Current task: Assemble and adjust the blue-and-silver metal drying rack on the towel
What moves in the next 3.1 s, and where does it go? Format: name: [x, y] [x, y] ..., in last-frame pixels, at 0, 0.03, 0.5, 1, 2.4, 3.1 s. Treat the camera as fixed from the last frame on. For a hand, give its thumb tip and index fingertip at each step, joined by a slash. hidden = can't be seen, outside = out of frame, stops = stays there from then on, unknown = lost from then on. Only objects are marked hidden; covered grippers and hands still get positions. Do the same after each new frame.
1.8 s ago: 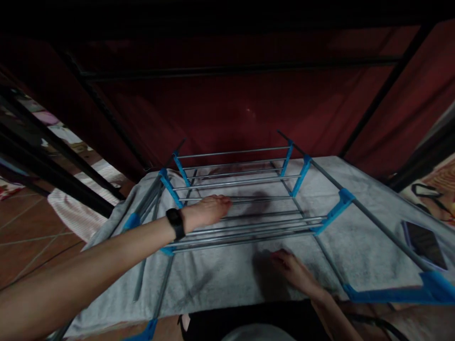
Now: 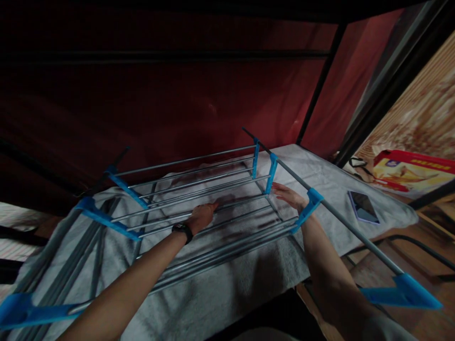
left hand: [210, 214]/[220, 206] [212, 214]/[220, 207] [232, 205]/[236, 202] [232, 204]/[238, 198] [265, 191]/[266, 193] [266, 191]/[268, 188]

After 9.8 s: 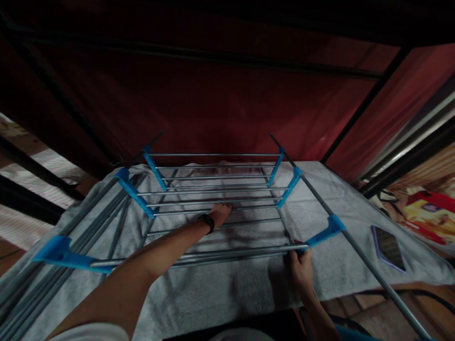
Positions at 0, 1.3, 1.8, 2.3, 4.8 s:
left hand: [225, 212]/[228, 212] [202, 216]/[200, 211] unknown
right hand: [293, 250]/[296, 247] [295, 249]/[297, 244] [293, 246]/[293, 244] [294, 247]/[291, 244] [294, 273]/[301, 258]

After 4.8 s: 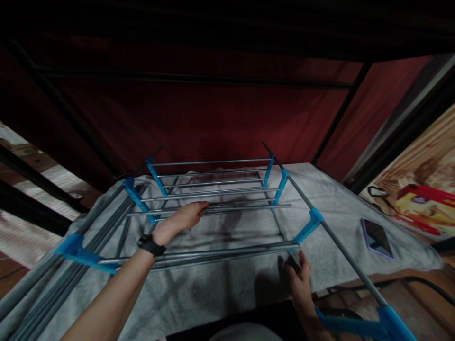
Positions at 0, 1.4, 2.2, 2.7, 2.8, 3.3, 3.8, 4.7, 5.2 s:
silver metal rod: [209, 209] [205, 199] [205, 198] [204, 195] [204, 194] [202, 183] [204, 181] [213, 185] [217, 184]
left hand: [200, 213]/[210, 209] [210, 200]/[216, 194] [210, 200]/[215, 194] [209, 197]/[215, 192] [210, 197]/[215, 191] [209, 184]/[215, 180] [210, 184]/[217, 180] [205, 187]/[208, 180] [135, 189]/[135, 188]
right hand: [289, 267]/[297, 253] [281, 183]/[280, 176] [282, 183]/[279, 181] [282, 183]/[279, 180] [282, 183]/[279, 180] [280, 185]/[279, 179] [279, 187]/[281, 178] [224, 186]/[218, 183] [224, 187]/[218, 182]

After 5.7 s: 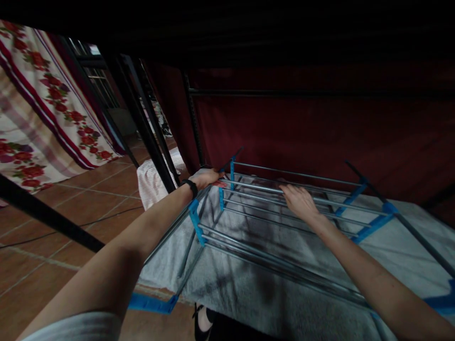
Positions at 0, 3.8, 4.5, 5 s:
silver metal rod: [289, 193] [301, 198] [300, 199] [296, 202]
left hand: [227, 176]/[226, 173] [230, 173]/[232, 180] [233, 172]/[233, 181] unknown
right hand: [287, 195]/[280, 188] [242, 187]/[241, 188] [241, 187]/[240, 188] [253, 189]/[244, 186]

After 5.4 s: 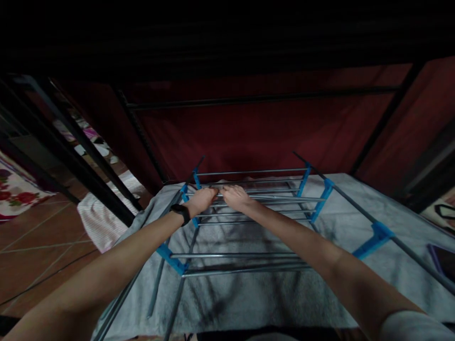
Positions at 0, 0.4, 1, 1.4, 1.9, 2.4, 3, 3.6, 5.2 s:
silver metal rod: [250, 196] [249, 191] [247, 190] [245, 191] [242, 192] [240, 192] [237, 193] [237, 194] [242, 195]
left hand: [216, 198]/[217, 196] [215, 195]/[217, 196] [214, 194]/[215, 195] [212, 194]/[214, 197] [218, 195]/[221, 193] [267, 195]/[269, 192] [274, 194]/[277, 192] [274, 194]/[277, 192] [268, 195]/[276, 193]
right hand: [225, 196]/[221, 195] [282, 195]/[276, 194] [319, 193]/[320, 192] [315, 190]/[319, 189] [313, 192]/[317, 190] [312, 192]/[316, 189] [311, 195]/[314, 191] [311, 196]/[314, 192] [305, 202]/[315, 192]

